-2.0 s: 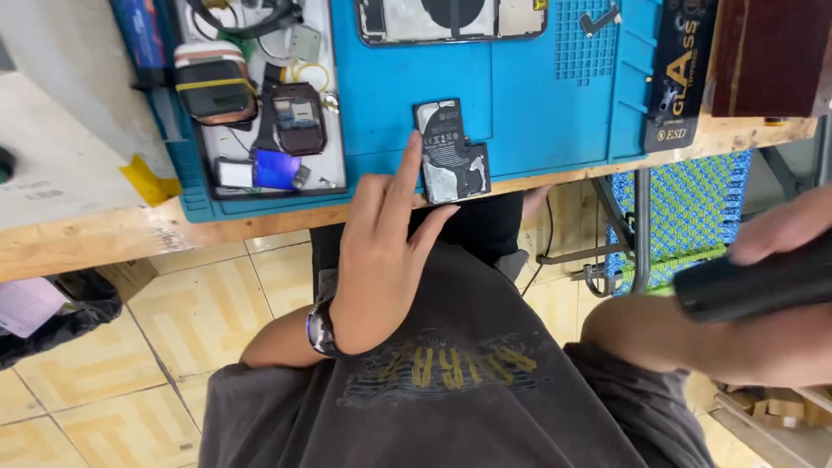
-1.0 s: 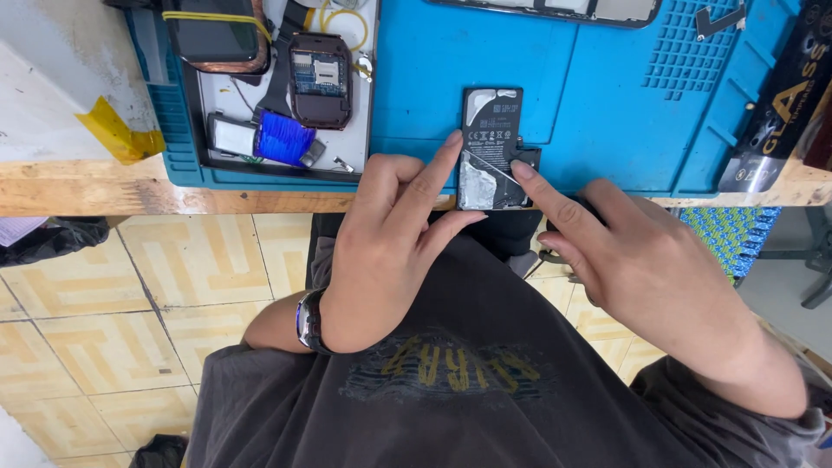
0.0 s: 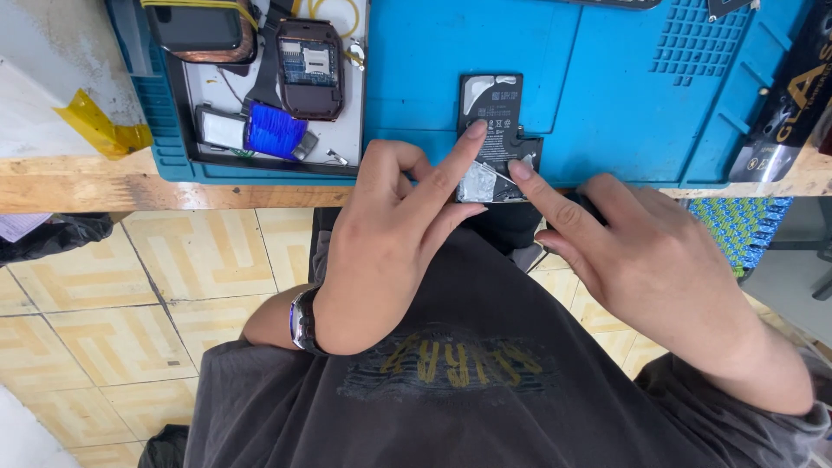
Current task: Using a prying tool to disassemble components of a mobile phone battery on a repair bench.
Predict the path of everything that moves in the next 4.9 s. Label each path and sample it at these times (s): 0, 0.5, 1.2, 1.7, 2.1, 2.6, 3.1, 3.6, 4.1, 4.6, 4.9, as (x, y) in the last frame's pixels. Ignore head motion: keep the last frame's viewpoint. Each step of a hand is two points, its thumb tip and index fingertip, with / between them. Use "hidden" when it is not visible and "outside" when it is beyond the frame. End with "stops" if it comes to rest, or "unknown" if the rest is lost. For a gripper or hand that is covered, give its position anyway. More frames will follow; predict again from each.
black rotary tool with thin metal rod: (575, 213) (577, 222) (575, 221) (569, 220) (570, 224) (569, 228) (562, 222) (553, 244) stops
right hand: (545, 243)/(523, 175) (550, 247)/(529, 187) (544, 247)/(528, 178) (541, 243)/(529, 184) (545, 246)/(536, 189) (551, 250)/(542, 196) (542, 241)/(536, 193) (520, 250)/(528, 188) (532, 243)/(531, 187) stops

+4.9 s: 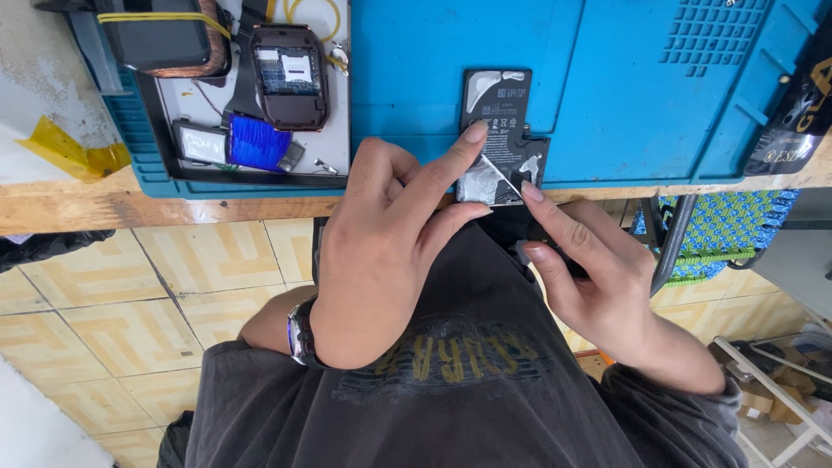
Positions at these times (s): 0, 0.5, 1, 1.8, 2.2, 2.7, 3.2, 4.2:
black rotary tool with thin metal rod: (558, 251) (553, 250) (560, 251) (558, 251) (553, 247) (544, 245) (541, 245) (563, 259)
right hand: (530, 244)/(534, 191) (529, 243)/(536, 190) (529, 258)/(532, 193) (532, 246)/(531, 193) (529, 247)/(525, 192) (522, 244)/(519, 190) (520, 239)/(517, 183) (539, 263)/(539, 194)

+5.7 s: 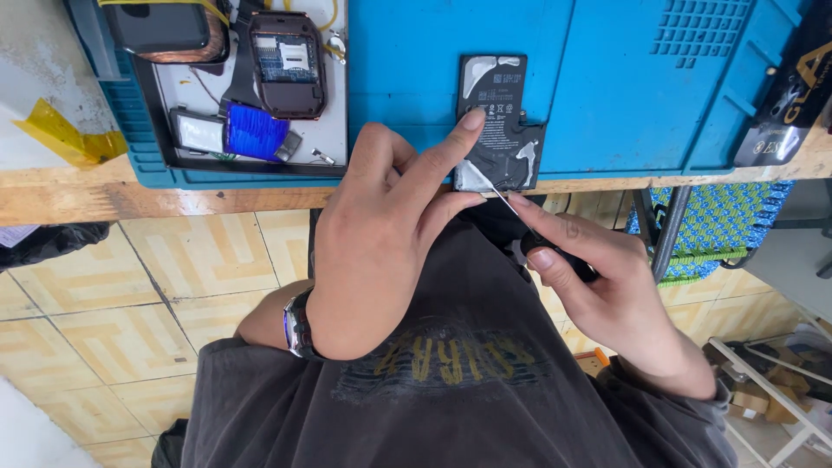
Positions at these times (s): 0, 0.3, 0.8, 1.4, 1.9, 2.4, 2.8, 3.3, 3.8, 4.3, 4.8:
black rotary tool with thin metal rod: (556, 256) (552, 254) (549, 260) (530, 274) (531, 256) (520, 265) (516, 269) (521, 261) (516, 253) (514, 256) (522, 259)
white adhesive strip: (471, 177) (470, 175) (470, 177) (465, 180) (466, 180) (462, 183) (463, 186) (472, 174) (472, 173) (476, 168) (488, 156)
left hand: (476, 189)/(471, 118) (472, 187)/(470, 118) (475, 185)/(471, 118) (474, 193)/(467, 120) (464, 187)/(480, 122) (460, 177)/(479, 128) (457, 175)/(477, 128) (460, 188)/(478, 122) (462, 190)/(475, 122) stops
right hand: (535, 254)/(519, 204) (528, 252)/(516, 201) (528, 258)/(516, 206) (508, 273)/(504, 225) (512, 258)/(507, 207) (499, 263)/(497, 217) (498, 269)/(495, 223) (505, 258)/(502, 199) (502, 251)/(501, 197) (503, 246)/(501, 191) (515, 242)/(512, 186)

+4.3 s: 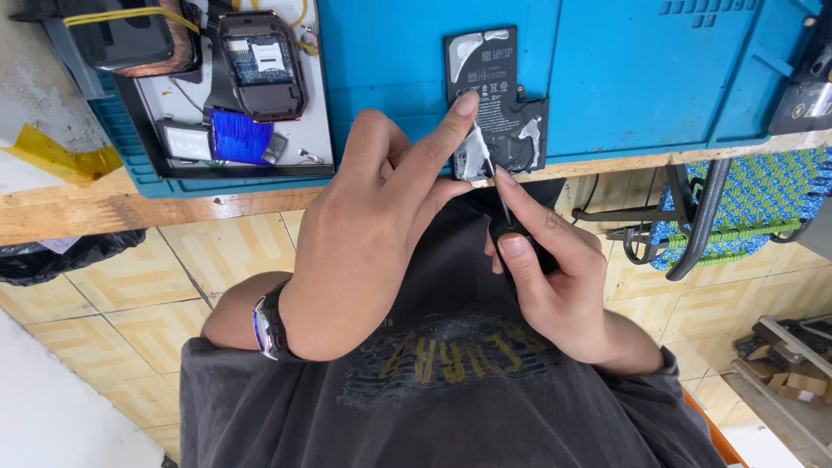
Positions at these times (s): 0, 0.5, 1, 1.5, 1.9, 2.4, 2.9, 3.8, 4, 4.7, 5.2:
black L-shaped phone battery: (489, 105) (492, 106) (493, 105) (497, 104) (497, 103) (497, 100) (488, 85) stops
black rotary tool with thin metal rod: (520, 244) (528, 248) (548, 244) (549, 244) (545, 243) (648, 245) (589, 291) (498, 432) (493, 433) (478, 312) (461, 312)
white adhesive strip: (474, 152) (486, 138) (476, 161) (479, 158) (480, 155) (753, 104) (503, 219) hidden hidden hidden hidden
left hand: (461, 180)/(464, 104) (459, 183)/(463, 103) (460, 178)/(463, 100) (462, 179)/(465, 99) (460, 181)/(464, 99) (461, 180)/(462, 100) (499, 244)/(524, 185) (416, 436)/(400, 449) (407, 444)/(391, 458) (108, 314)/(142, 332) (81, 244)/(45, 254)
right hand: (507, 234)/(503, 175) (519, 230)/(515, 170) (526, 241)/(514, 184) (524, 241)/(516, 186) (522, 237)/(514, 182) (642, 242)/(658, 161) (565, 296)/(537, 246) (475, 452)/(468, 443) (471, 457)/(470, 448) (450, 288)/(452, 298) (432, 281)/(433, 294)

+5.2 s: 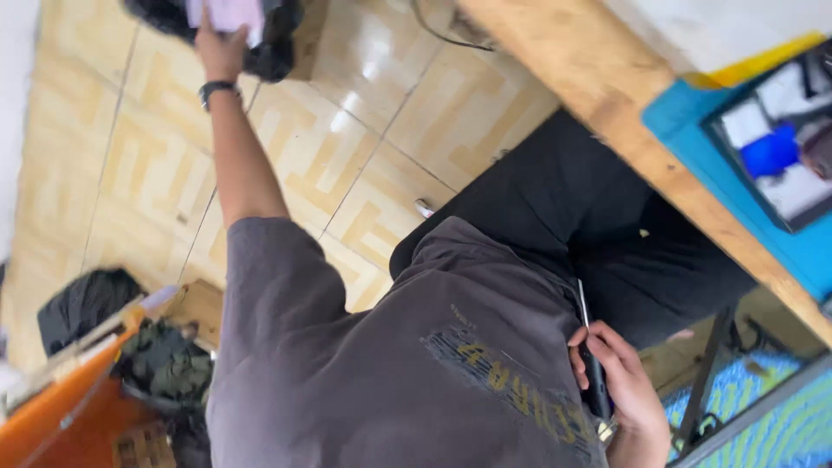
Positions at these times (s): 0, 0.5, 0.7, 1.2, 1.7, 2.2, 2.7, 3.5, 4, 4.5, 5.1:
black L-shaped phone battery: outside outside outside outside outside (702, 336) (678, 316) (649, 305) (773, 349) outside outside
black rotary tool with thin metal rod: (594, 377) (658, 375) (760, 407) (810, 401) outside outside (789, 414) (753, 398) outside outside outside
bin lined with black bag: (221, 23) (134, 104) (266, 108) (415, 127) stops
left hand: (237, 35)/(202, 13) (225, 118)/(216, 114) (340, 137)/(334, 132) (755, 321)/(809, 314) outside outside (800, 368)/(779, 356) (731, 312)/(722, 305) (638, 263)/(622, 248) (479, 155)/(482, 160) (410, 139)/(409, 140)
right hand: (587, 332)/(570, 342) (628, 385)/(620, 360) (725, 404)/(730, 376) (777, 361)/(810, 378) outside (817, 422)/outside (758, 368)/(793, 375) (713, 351)/(746, 364) outside outside outside

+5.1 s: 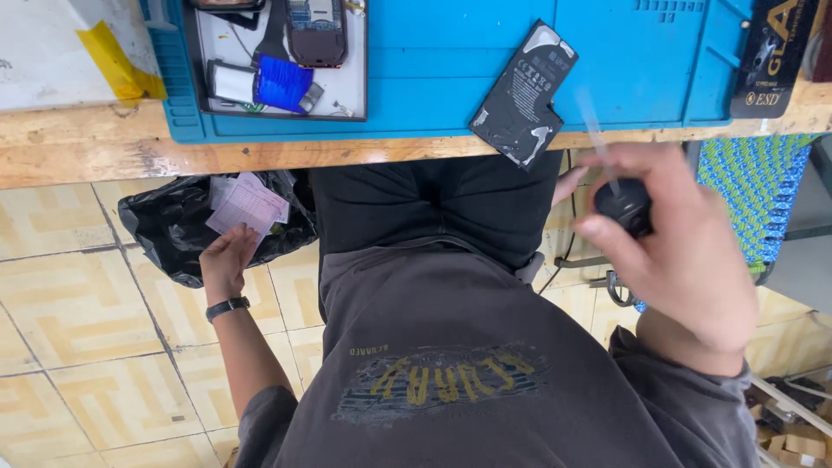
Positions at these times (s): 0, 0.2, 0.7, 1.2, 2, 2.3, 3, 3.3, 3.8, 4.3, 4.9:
black L-shaped phone battery: (523, 95) (523, 95) (523, 95) (523, 95) (523, 95) (523, 95) (486, 149) (491, 154) (502, 156) (507, 157) (509, 156)
black rotary tool with thin metal rod: (623, 208) (584, 219) (579, 206) (577, 209) (593, 212) (642, 221) (667, 262) (648, 250) (647, 249) (646, 251) (629, 265)
left hand: (244, 230)/(247, 230) (242, 233)/(250, 234) (257, 244)/(250, 240) (248, 237)/(251, 239) (259, 241)/(227, 236) (481, 219)/(461, 222) (494, 183)/(503, 160) (504, 200)/(520, 174) (520, 209)/(533, 180) (526, 210)/(539, 180) (525, 207)/(534, 175)
right hand: (567, 207)/(591, 162) (561, 234)/(559, 147) (545, 213)/(530, 131) (541, 219)/(527, 134) (556, 220)/(537, 133) (641, 216)/(618, 130) (635, 271)/(648, 191) (597, 245)/(618, 168) (599, 246)/(611, 166) (594, 246)/(611, 168) (574, 257)/(583, 185)

